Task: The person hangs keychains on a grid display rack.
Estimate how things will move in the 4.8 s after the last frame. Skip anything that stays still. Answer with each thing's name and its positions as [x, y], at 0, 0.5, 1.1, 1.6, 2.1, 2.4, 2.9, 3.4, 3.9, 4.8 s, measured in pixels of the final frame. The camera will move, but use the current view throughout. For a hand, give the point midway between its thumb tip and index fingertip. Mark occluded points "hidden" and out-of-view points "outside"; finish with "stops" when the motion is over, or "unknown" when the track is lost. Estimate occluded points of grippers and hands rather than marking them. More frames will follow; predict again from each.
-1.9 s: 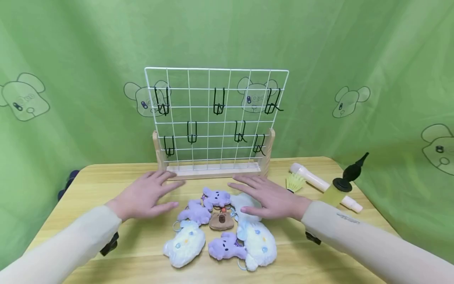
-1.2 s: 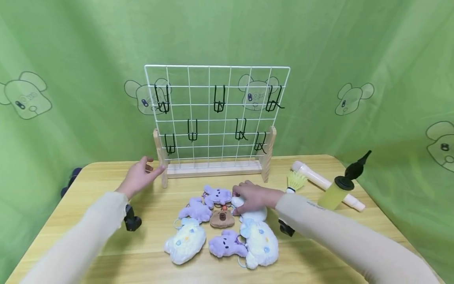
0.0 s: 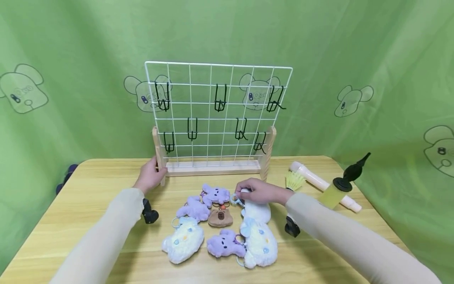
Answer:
white plush cat keychain: [256, 211] [255, 211] [242, 206] [210, 188] [182, 157] [172, 145] [158, 137] [161, 136] stops
right hand: [249, 197] [249, 188] [246, 181] [226, 156] [198, 122] [186, 114] [172, 103] [176, 102] [179, 103] [228, 207]

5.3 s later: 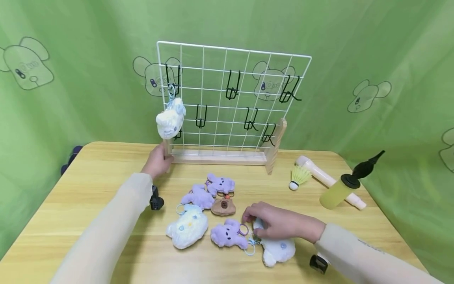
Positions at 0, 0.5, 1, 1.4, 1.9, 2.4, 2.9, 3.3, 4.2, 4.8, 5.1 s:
white plush cat keychain: [277, 247] [280, 255] [283, 258] [289, 256] [290, 262] [292, 267] [293, 266] [295, 260] [260, 232] [239, 146] [230, 129]
right hand: [259, 227] [263, 245] [265, 243] [268, 240] [270, 247] [273, 255] [275, 252] [276, 240] [267, 194] [259, 108] [252, 92]

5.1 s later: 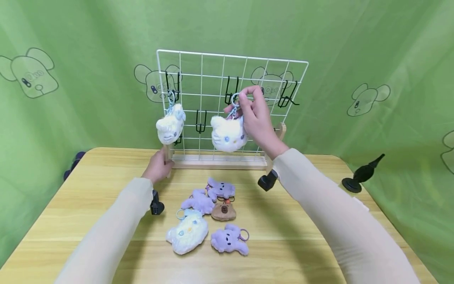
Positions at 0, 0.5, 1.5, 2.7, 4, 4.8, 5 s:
white plush cat keychain: [189, 234] [189, 234] [189, 234] [188, 234] [190, 244] stops
right hand: [250, 97] [246, 96] [254, 97] [195, 206] [192, 221] [192, 224] [193, 225]

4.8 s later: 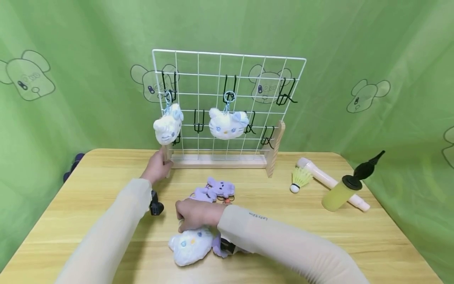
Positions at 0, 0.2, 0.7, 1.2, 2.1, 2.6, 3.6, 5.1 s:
white plush cat keychain: [191, 246] [191, 246] [192, 247] [193, 247] [194, 247] [200, 233] [288, 138] [276, 127]
right hand: [192, 225] [193, 226] [195, 226] [197, 224] [209, 212] [220, 196] [314, 101] [300, 97]

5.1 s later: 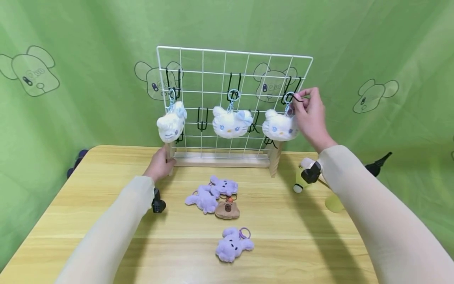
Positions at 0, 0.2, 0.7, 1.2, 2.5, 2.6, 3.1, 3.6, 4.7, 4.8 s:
purple plush bunny keychain: [232, 245] [232, 245] [232, 245] [232, 245] [231, 247] [231, 247] [233, 244] [237, 225] [199, 157] [197, 153]
right hand: [305, 97] [311, 95] [321, 100] [260, 195] [257, 236] [257, 235] [257, 219] [252, 196] [216, 133] [214, 129]

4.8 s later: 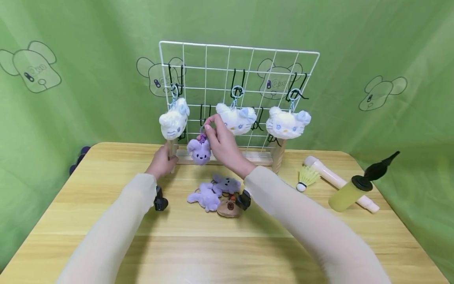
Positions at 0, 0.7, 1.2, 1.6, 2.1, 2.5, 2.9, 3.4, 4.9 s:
purple plush bunny keychain: [200, 151] [200, 143] [199, 144] [204, 142] stops
brown plush capybara keychain: [228, 208] [228, 208] [228, 208] [228, 208] [228, 208] [228, 208] [228, 208] [230, 208] [247, 188]
right hand: [217, 127] [217, 120] [216, 124] [216, 133] [229, 158] [251, 189] [246, 192] [241, 192] [260, 171]

